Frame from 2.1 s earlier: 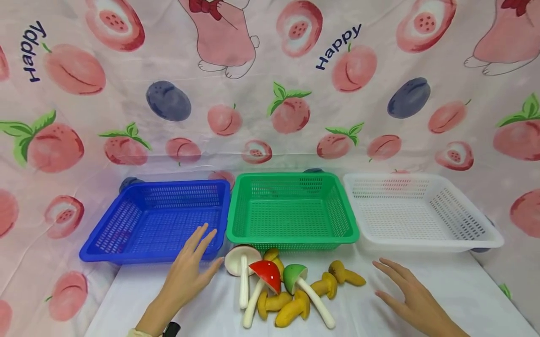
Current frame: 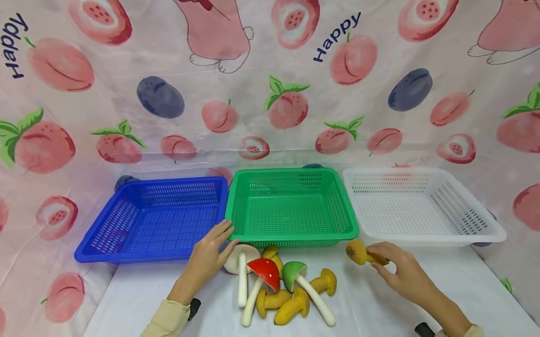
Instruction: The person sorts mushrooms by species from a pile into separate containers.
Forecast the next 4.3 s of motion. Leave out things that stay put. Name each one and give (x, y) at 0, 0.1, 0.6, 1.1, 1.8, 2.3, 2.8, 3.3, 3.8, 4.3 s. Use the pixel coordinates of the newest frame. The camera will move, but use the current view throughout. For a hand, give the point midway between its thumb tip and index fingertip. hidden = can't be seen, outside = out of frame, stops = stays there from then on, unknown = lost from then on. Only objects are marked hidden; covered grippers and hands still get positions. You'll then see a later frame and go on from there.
yellow mushroom with dark-marked cap: (365, 254) (367, 252) (373, 241) (384, 227) (385, 219) (381, 219) (378, 224) (374, 227) stops
right hand: (370, 258) (372, 256) (378, 244) (388, 231) (390, 223) (386, 221) (383, 226) (381, 229) (381, 225) (382, 224)

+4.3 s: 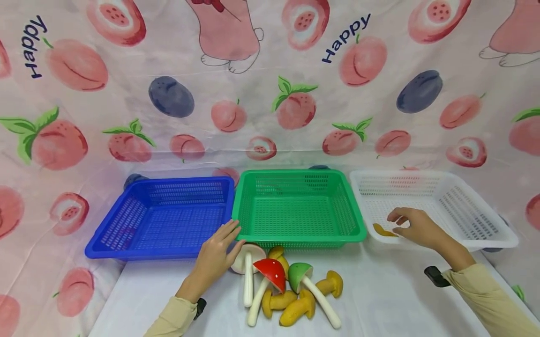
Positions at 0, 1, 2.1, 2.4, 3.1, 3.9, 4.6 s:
yellow thick-stemmed mushroom: (328, 285) (328, 285) (328, 285) (328, 285) (329, 284) (335, 279) (350, 265)
right hand: (390, 226) (378, 246) (348, 270) (342, 274) (327, 282) (336, 275) (356, 262)

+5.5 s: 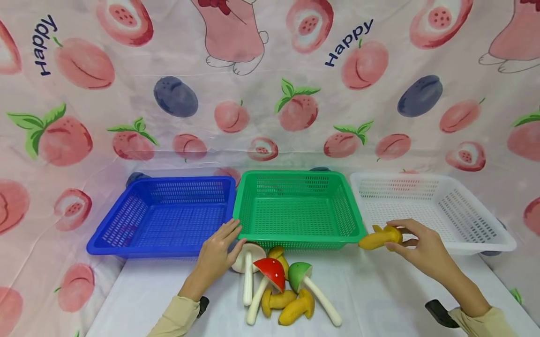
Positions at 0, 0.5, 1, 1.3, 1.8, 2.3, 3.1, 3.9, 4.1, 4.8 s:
yellow thick-stemmed mushroom: (381, 238) (392, 228) (400, 225) (405, 224) (407, 226) (409, 230) (408, 234) stops
right hand: (386, 236) (398, 225) (407, 221) (410, 221) (411, 222) (413, 227) (409, 228) (399, 227) (394, 231) (370, 249)

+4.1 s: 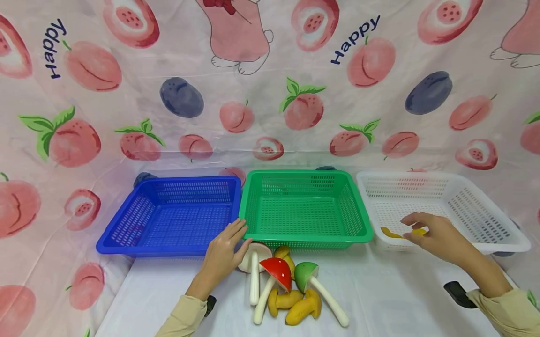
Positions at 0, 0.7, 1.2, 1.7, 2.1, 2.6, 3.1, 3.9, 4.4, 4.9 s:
plump yellow mushroom: (304, 307) (304, 307) (304, 307) (304, 307) (304, 307) (304, 307) (303, 308) (299, 315) (308, 310) (328, 292)
right hand: (402, 231) (378, 249) (360, 262) (340, 275) (325, 284) (314, 292) (310, 305) (305, 312) (314, 305) (335, 290)

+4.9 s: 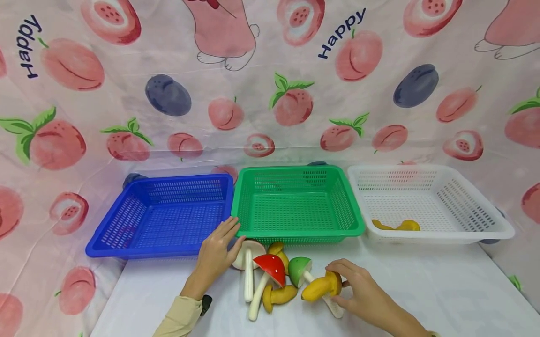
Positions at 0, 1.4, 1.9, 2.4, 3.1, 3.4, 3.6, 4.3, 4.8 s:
plump yellow mushroom: (321, 286) (363, 239) (372, 229) (381, 219) (389, 208) (390, 209) (389, 211) (384, 217) (384, 217)
right hand: (329, 284) (370, 240) (378, 231) (389, 220) (397, 210) (396, 210) (394, 212) (391, 215) (388, 210)

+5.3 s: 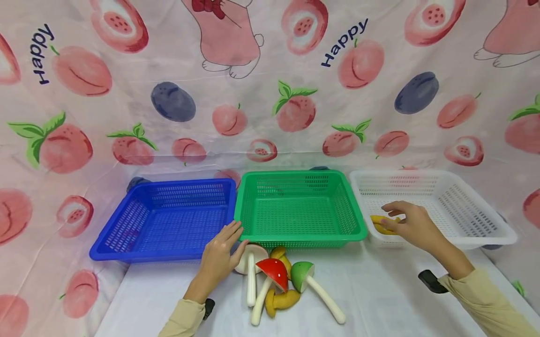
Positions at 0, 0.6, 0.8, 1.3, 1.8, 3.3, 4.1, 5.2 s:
yellow wide-capped mushroom: (281, 301) (281, 301) (281, 301) (281, 301) (281, 301) (280, 301) (287, 308) (338, 270)
right hand: (382, 216) (361, 237) (351, 246) (328, 262) (314, 279) (289, 304) (296, 306) (345, 273)

